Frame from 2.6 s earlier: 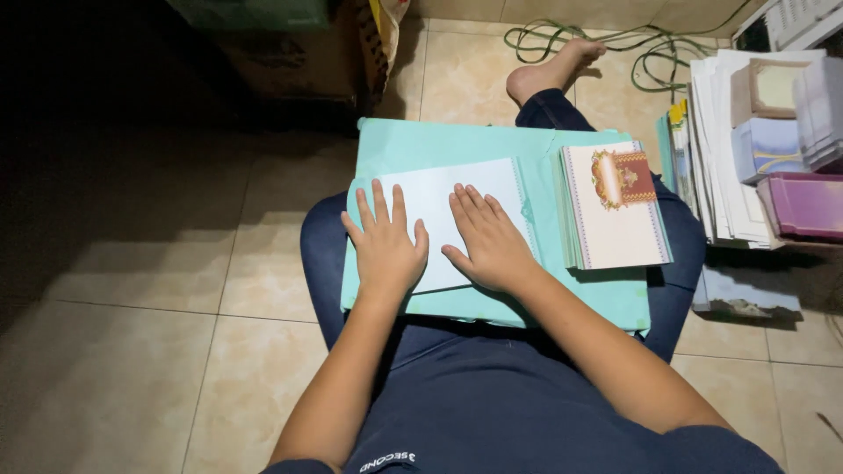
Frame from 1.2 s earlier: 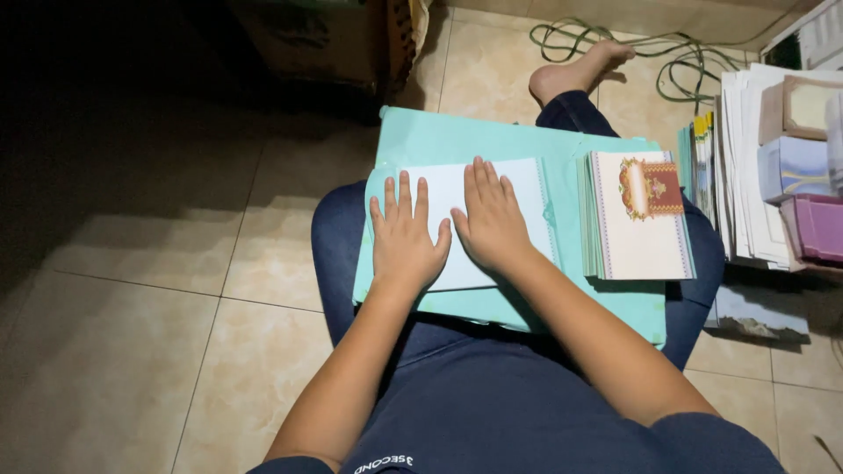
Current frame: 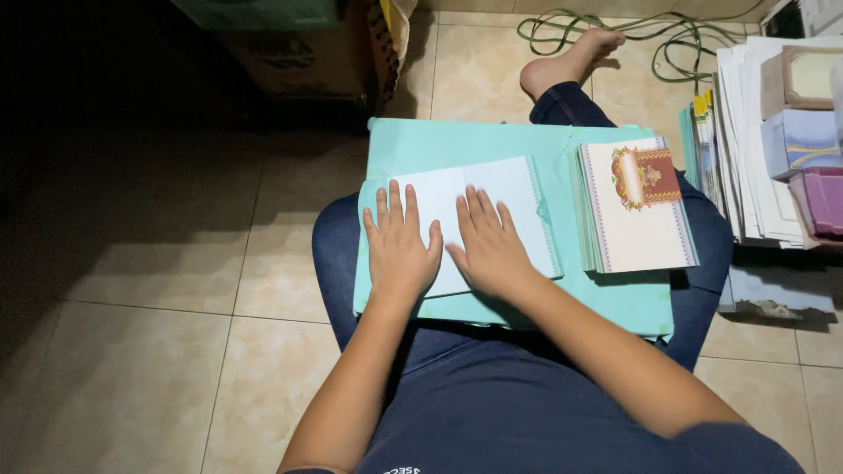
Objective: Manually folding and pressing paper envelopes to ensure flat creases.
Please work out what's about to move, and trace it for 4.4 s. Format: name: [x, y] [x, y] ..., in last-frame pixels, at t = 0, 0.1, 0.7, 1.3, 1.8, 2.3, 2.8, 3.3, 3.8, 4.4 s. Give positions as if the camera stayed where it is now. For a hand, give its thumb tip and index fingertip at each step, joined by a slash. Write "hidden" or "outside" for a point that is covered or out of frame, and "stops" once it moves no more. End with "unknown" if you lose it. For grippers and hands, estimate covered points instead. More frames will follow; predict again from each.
left hand: [437, 223]/[410, 190] [438, 222]/[410, 190] [442, 224]/[411, 192] [427, 222]/[406, 190] [426, 216]/[406, 184] [448, 254]/[439, 216] [422, 234]/[407, 198] [420, 232]/[405, 198] [416, 233]/[403, 200] [415, 206]/[399, 176]
right hand: [448, 245]/[461, 200] [443, 202]/[458, 163] [452, 238]/[465, 196] [446, 221]/[462, 185] [442, 214]/[460, 176] [449, 243]/[465, 201] [445, 223]/[458, 185] [443, 252]/[458, 210] [450, 266]/[464, 222] [442, 210]/[463, 170]

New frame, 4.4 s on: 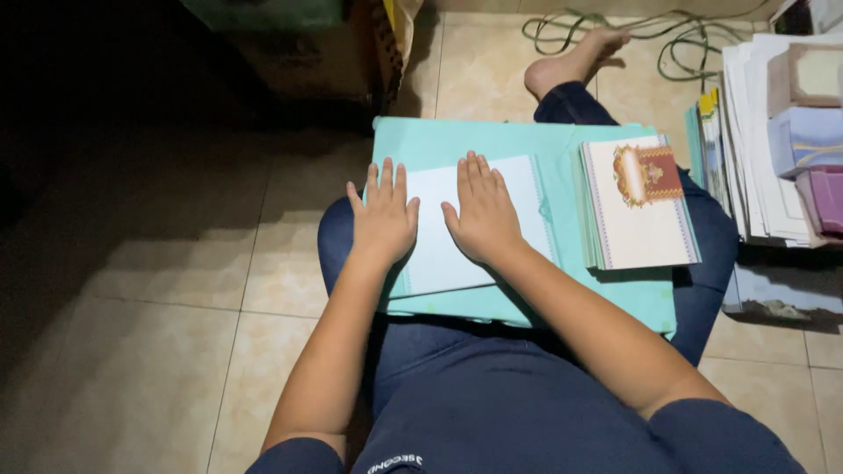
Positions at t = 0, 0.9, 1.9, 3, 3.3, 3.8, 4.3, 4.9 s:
cream envelope with red and gold ornament: [640, 201] [640, 201] [646, 193] [469, 215] stops
left hand: [416, 199]/[401, 170] [428, 227]/[409, 192] [429, 229]/[403, 192] [412, 223]/[402, 225] [412, 226]/[402, 229] [412, 227]/[401, 232] [415, 238]/[368, 187] [435, 225]/[408, 191]
right hand: [442, 202]/[464, 164] [449, 231]/[469, 188] [639, 240]/[699, 229] [477, 292]/[472, 242] [479, 281]/[476, 243] [475, 277]/[475, 239] [452, 245]/[451, 204] [451, 247]/[451, 203]

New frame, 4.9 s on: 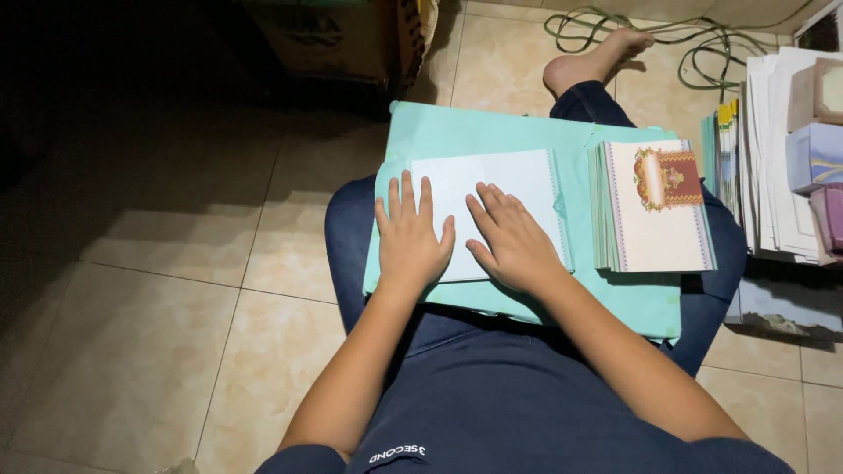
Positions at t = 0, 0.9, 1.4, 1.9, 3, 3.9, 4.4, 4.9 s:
right hand: [465, 242]/[468, 198] [465, 199]/[482, 162] [460, 196]/[479, 160] [460, 239]/[477, 197] [467, 234]/[482, 193] [467, 244]/[481, 200] [459, 224]/[469, 183] [473, 250]/[467, 207]

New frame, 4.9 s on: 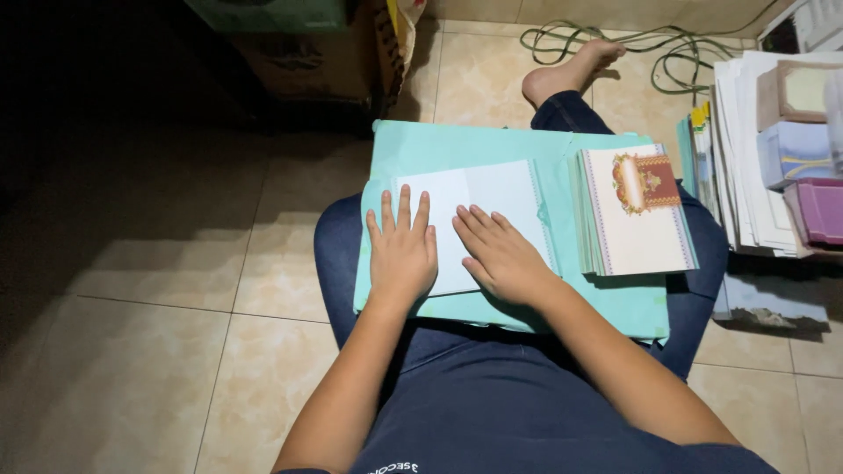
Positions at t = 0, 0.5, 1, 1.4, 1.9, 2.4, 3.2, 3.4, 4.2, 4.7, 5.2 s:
left hand: [432, 227]/[426, 195] [429, 224]/[422, 193] [426, 226]/[419, 192] [420, 239]/[406, 204] [418, 235]/[404, 202] [418, 231]/[402, 197] [420, 231]/[405, 198] [418, 231]/[403, 196] [422, 227]/[404, 193] [439, 236]/[423, 197] [426, 236]/[420, 199]
right hand: [463, 260]/[455, 218] [478, 231]/[489, 191] [456, 216]/[465, 178] [457, 218]/[465, 181] [458, 250]/[468, 208] [460, 261]/[472, 218] [451, 229]/[467, 189] [450, 203]/[467, 167] [459, 227]/[473, 188] [461, 227]/[474, 188] [643, 244]/[716, 215]

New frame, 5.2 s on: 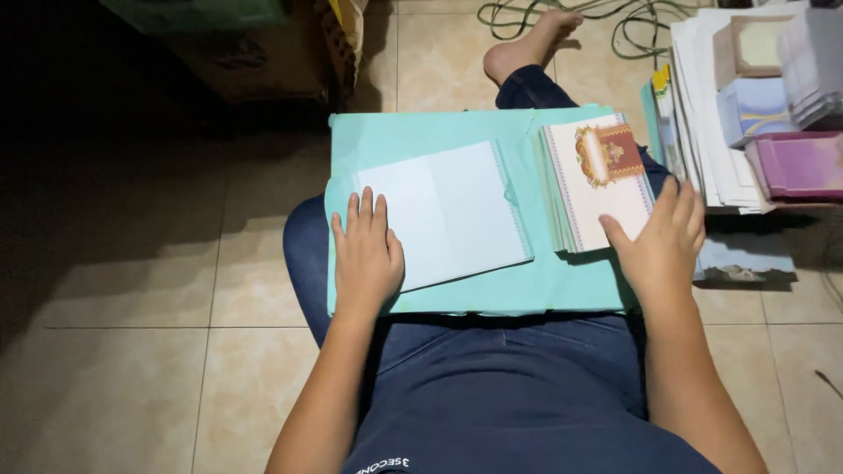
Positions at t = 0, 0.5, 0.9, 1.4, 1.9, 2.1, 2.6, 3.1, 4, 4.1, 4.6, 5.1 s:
cream envelope with red and gold ornament: [601, 182] [558, 176] [443, 215] [435, 222] stops
left hand: [389, 236]/[378, 199] [403, 233]/[407, 214] [388, 228]/[380, 228] [384, 229]/[367, 222] [384, 226]/[365, 221] [384, 225]/[364, 221] [384, 226]/[363, 221] [404, 232]/[351, 208] [401, 223]/[367, 192] [406, 225]/[373, 192] [401, 221]/[375, 189] [402, 219]/[379, 188]
right hand: [605, 220]/[672, 183] [574, 215]/[571, 196] [393, 331]/[388, 282] [456, 284]/[481, 218] [462, 284]/[483, 217] [462, 283]/[482, 216] [455, 273]/[469, 219] [415, 243]/[409, 200] [422, 245]/[427, 200] [414, 228]/[425, 182] [417, 250]/[428, 204] [423, 254]/[431, 208]

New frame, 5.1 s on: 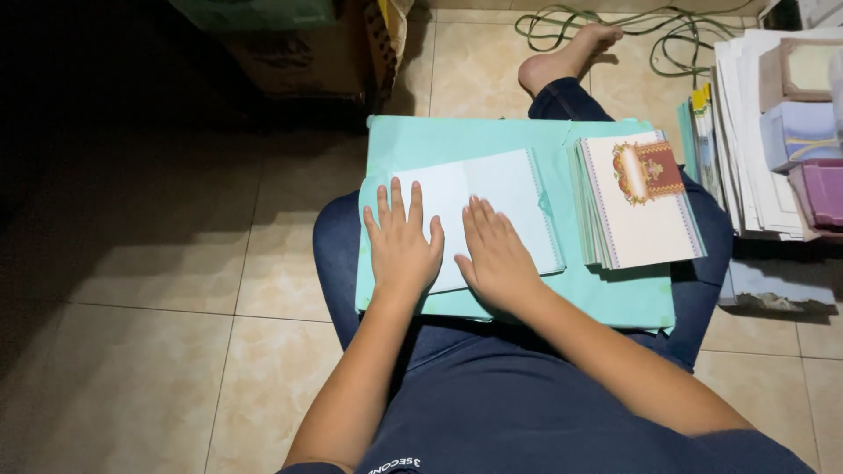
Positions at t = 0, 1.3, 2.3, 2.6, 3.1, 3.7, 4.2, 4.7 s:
right hand: [455, 254]/[466, 209] [461, 242]/[471, 200] [468, 223]/[468, 181] [483, 233]/[518, 190] [457, 219]/[459, 182] [445, 211]/[455, 173] [444, 208]/[453, 169] [451, 248]/[453, 204]

